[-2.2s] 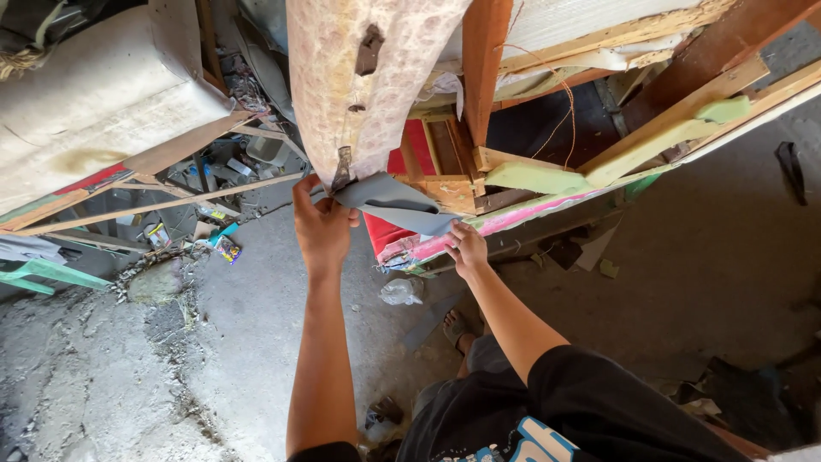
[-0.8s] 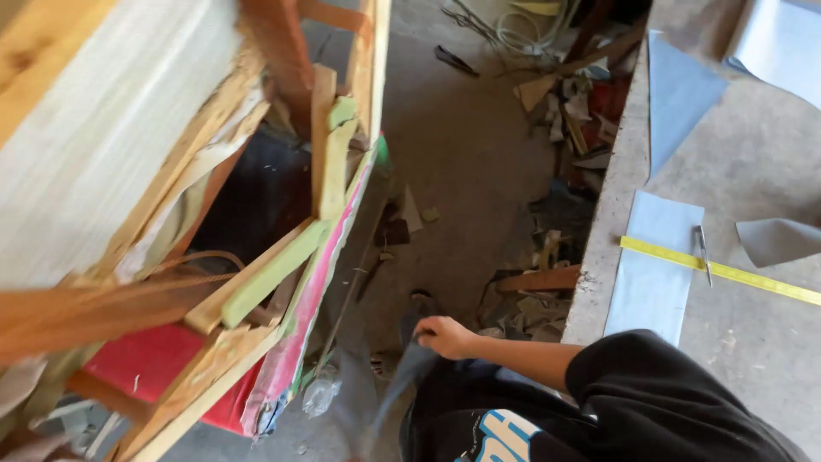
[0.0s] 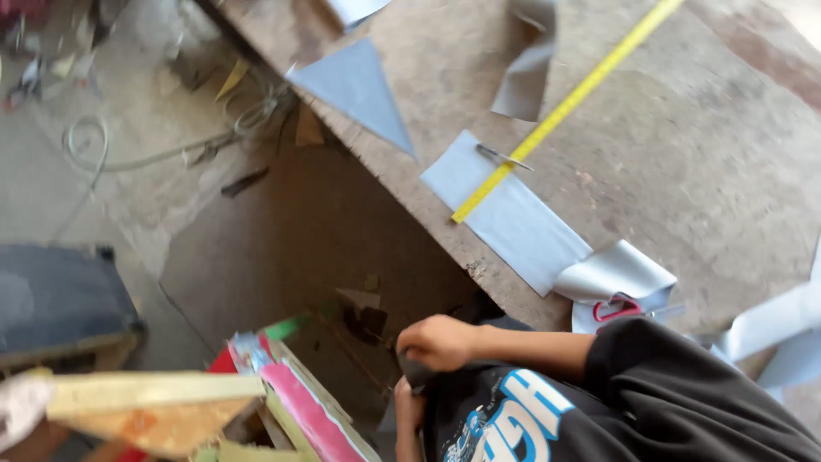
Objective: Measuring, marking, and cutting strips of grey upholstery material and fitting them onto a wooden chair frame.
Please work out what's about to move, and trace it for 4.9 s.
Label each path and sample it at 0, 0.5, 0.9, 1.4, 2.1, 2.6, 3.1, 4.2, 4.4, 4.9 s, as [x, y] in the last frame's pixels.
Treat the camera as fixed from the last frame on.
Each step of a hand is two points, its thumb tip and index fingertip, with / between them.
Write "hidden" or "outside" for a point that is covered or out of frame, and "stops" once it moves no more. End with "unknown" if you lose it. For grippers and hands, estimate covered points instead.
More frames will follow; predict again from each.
grey upholstery strip: [413, 368] [487, 316] [472, 356] [483, 354] [518, 289] [530, 293] [578, 302] outside outside [612, 64]
grey upholstery strip: hidden [724, 348] [724, 348] [724, 348] [724, 348] [725, 347] [698, 404] outside outside [658, 107]
grey strip with tapered ends: hidden [765, 408] [765, 408] [765, 408] [765, 408] [765, 408] [765, 408] [765, 408] [762, 391] [739, 379]
left hand: [418, 388]/[422, 370] [408, 333]/[416, 328] [385, 333]/[396, 328] [490, 377]/[515, 370] [596, 350]/[570, 332] [606, 350]/[588, 344] [644, 364]/[640, 362] outside outside [581, 253]/[577, 252]
right hand: [416, 356]/[405, 358] [570, 324]/[570, 317] [539, 395]/[541, 387] [524, 382]/[523, 373] [716, 339]/[762, 357] [747, 356]/[767, 352] [700, 428]/[748, 411] [805, 406]/outside [809, 380]/[803, 384] [727, 350]/[736, 350]

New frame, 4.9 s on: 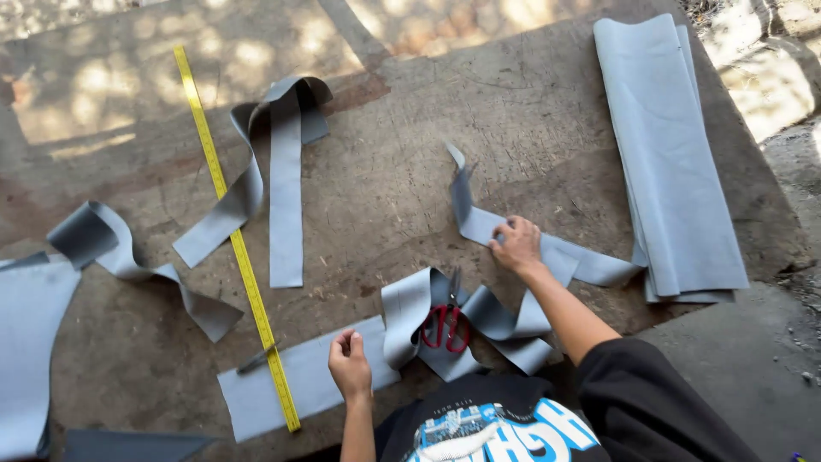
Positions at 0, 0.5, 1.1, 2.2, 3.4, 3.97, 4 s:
grey strip with tapered ends: [520, 239] [514, 240] [516, 230] [401, 260] stops
red-handled scissors: [446, 321] [446, 321] [446, 321] [442, 323] [439, 339] [357, 395] [356, 396]
left hand: [354, 334]/[354, 332] [373, 335]/[362, 328] [423, 210]/[406, 181] [297, 404]/[282, 405] [425, 363]/[427, 355] [368, 399]/[362, 395] [367, 404]/[360, 397]
right hand: [491, 242]/[494, 234] [532, 266]/[556, 245] [556, 258]/[581, 230] [429, 346]/[429, 326] [432, 378]/[425, 325] [342, 307]/[333, 272] [340, 309]/[330, 277]

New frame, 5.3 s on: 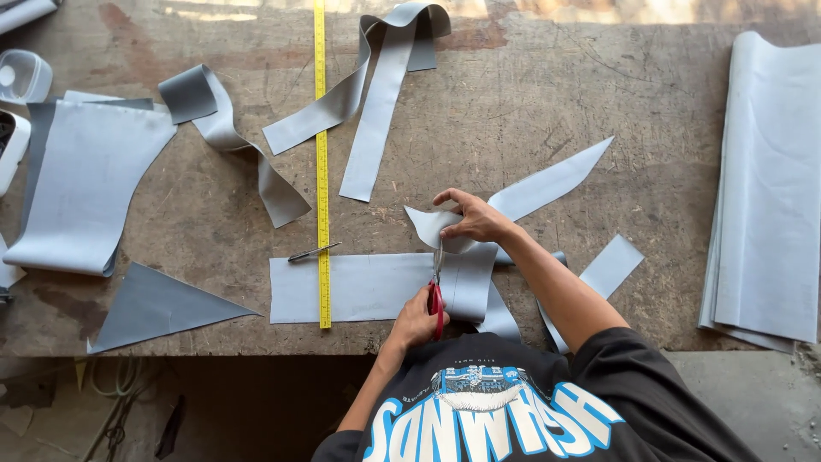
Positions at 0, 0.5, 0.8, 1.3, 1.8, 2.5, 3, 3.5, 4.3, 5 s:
grey strip with tapered ends: [511, 203] [519, 204] [524, 208] [523, 210] [529, 209] [528, 208] [472, 222] [450, 190] [487, 235] [478, 239]
red-handled scissors: [436, 293] [436, 300] [437, 301] [438, 301] [441, 302] [439, 296] [409, 180] outside [438, 313] [432, 318]
left hand: [449, 322]/[438, 293] [444, 328]/[442, 305] [446, 333]/[440, 306] [445, 332]/[435, 302] [443, 330]/[442, 312] [457, 322]/[449, 305] [446, 204]/[432, 175] [377, 30]/outside [471, 337]/[452, 320] [467, 340]/[452, 322]
right hand: [444, 236]/[433, 205] [459, 259]/[444, 225] [460, 264]/[442, 238] [461, 270]/[438, 242] [461, 277]/[438, 250] [463, 278]/[441, 222] [468, 274]/[486, 193] [490, 338]/[474, 317] [479, 335]/[468, 292] [476, 300]/[470, 263]

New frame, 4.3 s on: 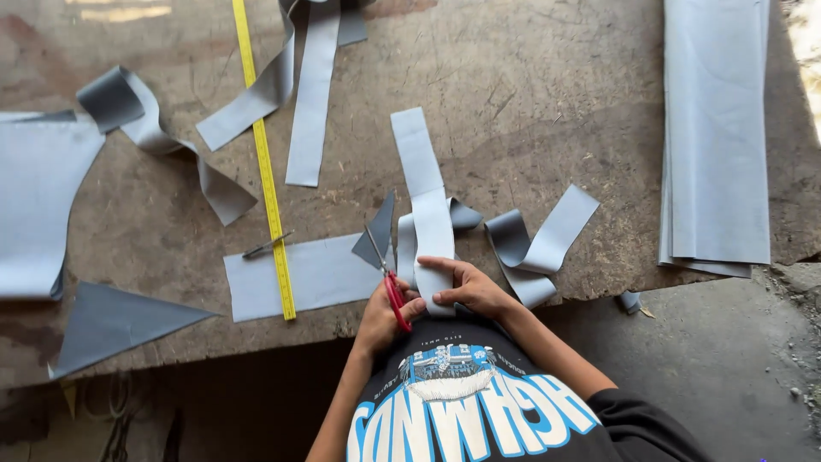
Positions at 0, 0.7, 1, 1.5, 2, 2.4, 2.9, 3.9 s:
grey strip with tapered ends: [428, 199] [420, 204] [417, 233] [441, 177] [458, 178] [450, 196] [447, 205] [441, 217]
red-handled scissors: [391, 285] [385, 290] [356, 293] [424, 292] [446, 277] [441, 271] [434, 265] [389, 247]
left hand: [425, 303]/[408, 289] [422, 307]/[406, 291] [389, 304]/[374, 288] [449, 300]/[441, 277] [467, 305]/[467, 275] [457, 300]/[453, 264] [452, 290]/[452, 265] [423, 260]/[411, 242]
right hand: [433, 300]/[419, 259] [427, 266]/[418, 231] [431, 257]/[423, 217] [439, 197]/[451, 170] [448, 204]/[469, 174] [441, 226]/[461, 193] [439, 234]/[457, 199] [436, 261]/[439, 216]

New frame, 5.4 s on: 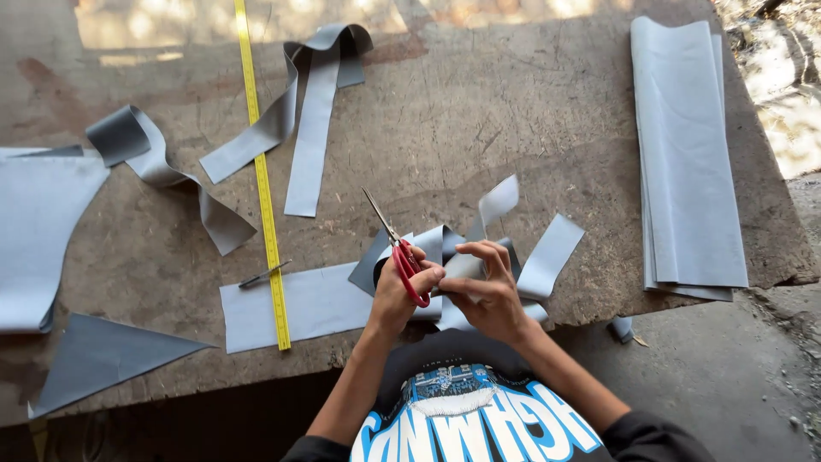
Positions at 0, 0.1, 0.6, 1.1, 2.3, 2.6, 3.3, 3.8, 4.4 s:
grey strip with tapered ends: [472, 250] [463, 262] [457, 272] [478, 260] [444, 292] [428, 239] [463, 253] [496, 236] [500, 244]
red-handled scissors: [403, 257] [405, 267] [428, 287] [437, 304] [399, 242] [324, 136] [421, 262] [441, 270] [443, 286]
left hand: [441, 270]/[425, 257] [440, 286]/[424, 267] [449, 311]/[442, 291] [448, 329]/[451, 299] [437, 284]/[438, 248] [371, 156]/[364, 133] [452, 283]/[439, 265] [466, 294]/[458, 271] [470, 305]/[460, 291]
right hand: [445, 285]/[440, 283] [458, 303]/[454, 295] [465, 326]/[472, 293] [501, 229]/[509, 196] [460, 293]/[428, 254] [447, 290]/[437, 264] [467, 265]/[475, 223] [506, 194]/[521, 159] [508, 269]/[532, 254]

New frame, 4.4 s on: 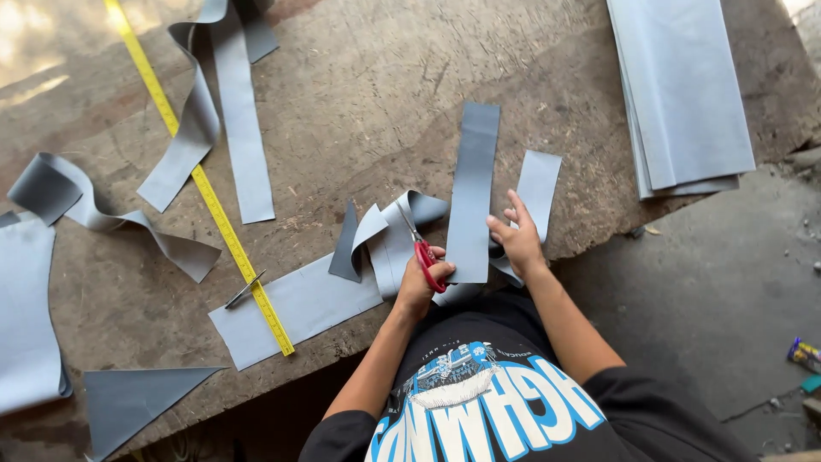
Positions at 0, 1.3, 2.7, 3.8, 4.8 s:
red-handled scissors: [423, 253] [434, 327] [437, 324] [438, 305] [435, 292]
left hand: [454, 267]/[444, 253] [446, 354]/[437, 337] [443, 347]/[442, 337] [452, 326]/[451, 322] [441, 316]/[441, 310]
right hand: [488, 217]/[512, 192] [446, 272]/[454, 243] [443, 281]/[451, 248] [452, 261]/[458, 242] [444, 265]/[452, 236]

